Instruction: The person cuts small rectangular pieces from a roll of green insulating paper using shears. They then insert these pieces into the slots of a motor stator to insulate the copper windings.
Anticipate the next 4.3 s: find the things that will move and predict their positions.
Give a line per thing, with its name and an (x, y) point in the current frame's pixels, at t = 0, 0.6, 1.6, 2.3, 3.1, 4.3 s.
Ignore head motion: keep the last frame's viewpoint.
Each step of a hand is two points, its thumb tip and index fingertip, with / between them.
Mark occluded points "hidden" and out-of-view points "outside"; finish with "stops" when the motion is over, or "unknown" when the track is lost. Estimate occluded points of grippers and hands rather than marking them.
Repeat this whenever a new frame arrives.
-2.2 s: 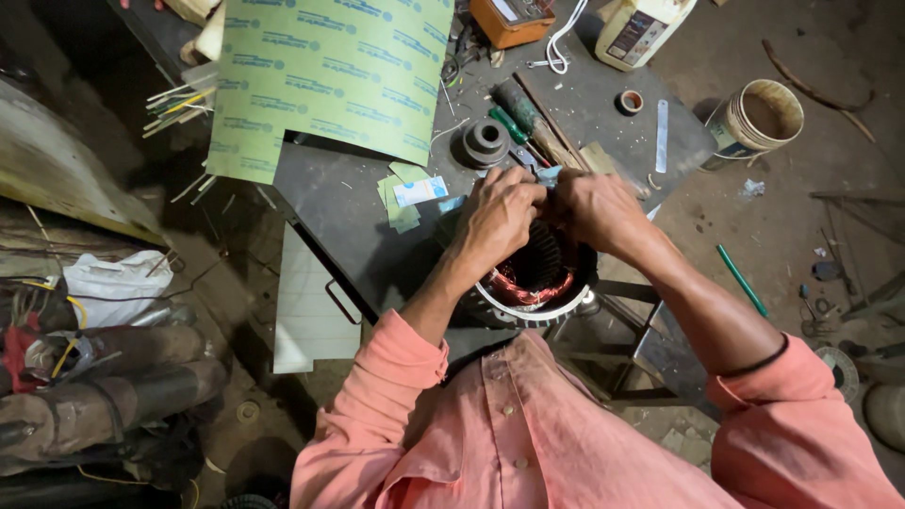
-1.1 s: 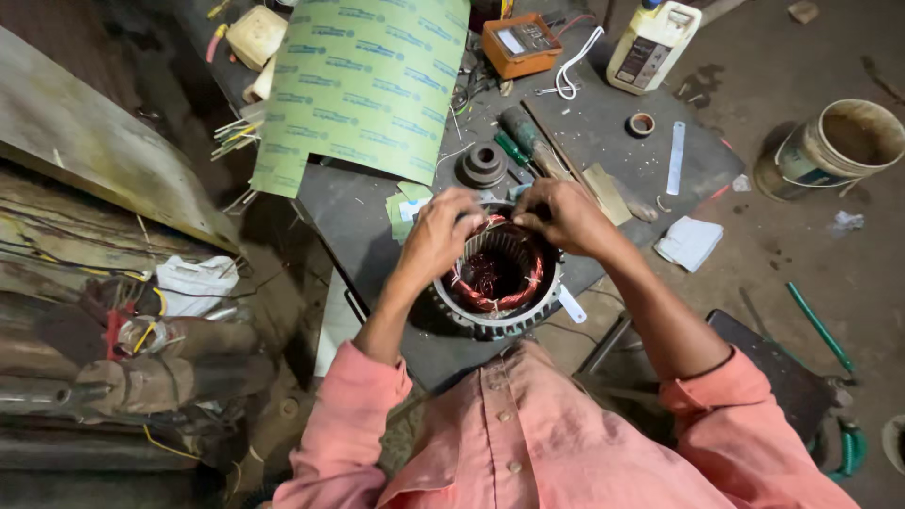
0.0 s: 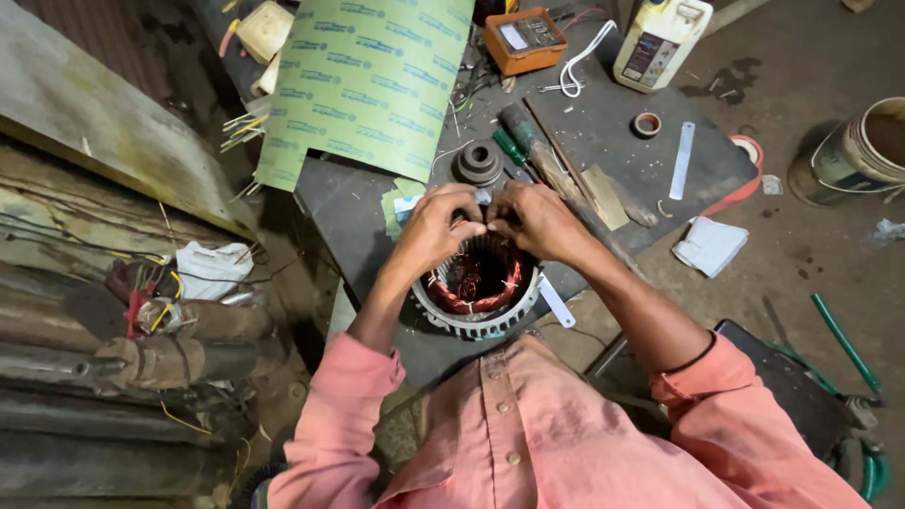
left hand: (479, 228)/(472, 217) (481, 221)/(483, 200) (495, 224)/(506, 189) (488, 236)/(499, 189) (491, 212)/(502, 180) (495, 222)/(489, 213)
right hand: (493, 226)/(495, 215) (524, 203)/(525, 200) (546, 217)/(541, 214) (547, 214)/(544, 212) (540, 214)/(538, 211) (516, 221)/(514, 214)

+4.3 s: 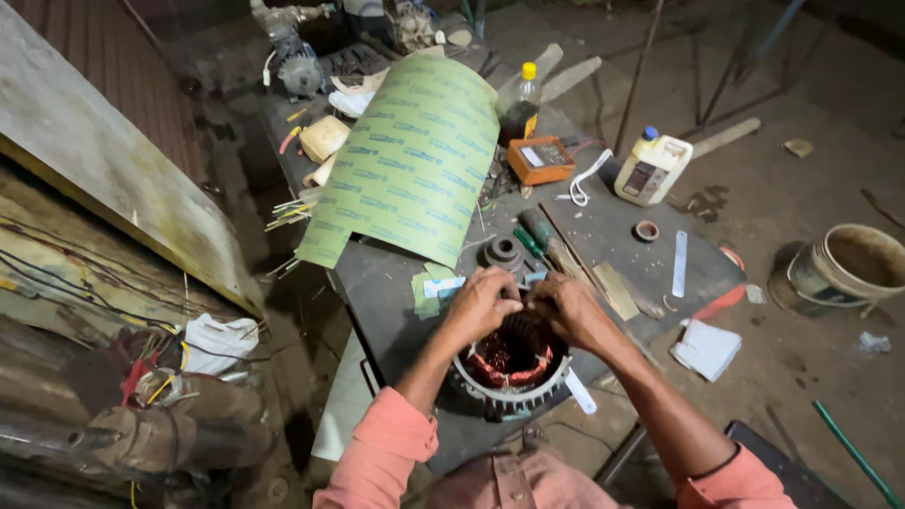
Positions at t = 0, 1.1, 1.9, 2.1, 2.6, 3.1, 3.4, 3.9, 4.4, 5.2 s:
small green insulating paper piece: (423, 297) (423, 297) (423, 297) (423, 297) (426, 290) (502, 296) (535, 268) (537, 257) (539, 257) (532, 267)
left hand: (516, 306)/(511, 298) (448, 296)/(450, 300) (394, 310)/(393, 303) (426, 287)/(412, 281) (433, 306)/(416, 300) (490, 316)/(488, 301) (516, 300)/(490, 267) (503, 307)/(474, 278) (502, 307)/(469, 282) (507, 301)/(472, 282)
right hand: (535, 306)/(534, 300) (574, 309)/(552, 298) (537, 298)/(534, 289) (535, 295)/(534, 286) (550, 291)/(540, 293) (537, 297)/(529, 262) (547, 263)/(539, 266) (552, 259)/(543, 258) (550, 263)/(550, 251) (547, 295)/(536, 273)

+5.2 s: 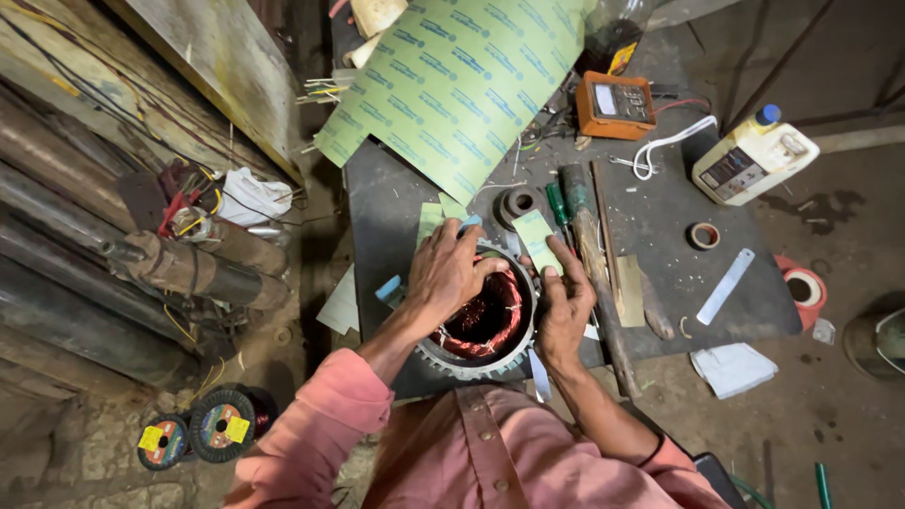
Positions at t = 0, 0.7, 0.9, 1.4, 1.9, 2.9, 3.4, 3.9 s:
small green insulating paper piece: (536, 240) (535, 280) (535, 280) (535, 280) hidden hidden hidden hidden
green-handled screwdriver: (559, 205) (559, 205) (559, 209) (682, 145) (651, 214) (657, 231) (563, 220) (756, 157)
right hand: (550, 271)/(551, 242) (567, 234)/(572, 226) (569, 226)/(577, 224) (647, 197)/(651, 194) (604, 241)/(582, 243) (618, 245)/(593, 250) (535, 244)/(525, 254) (709, 183)/(680, 196)

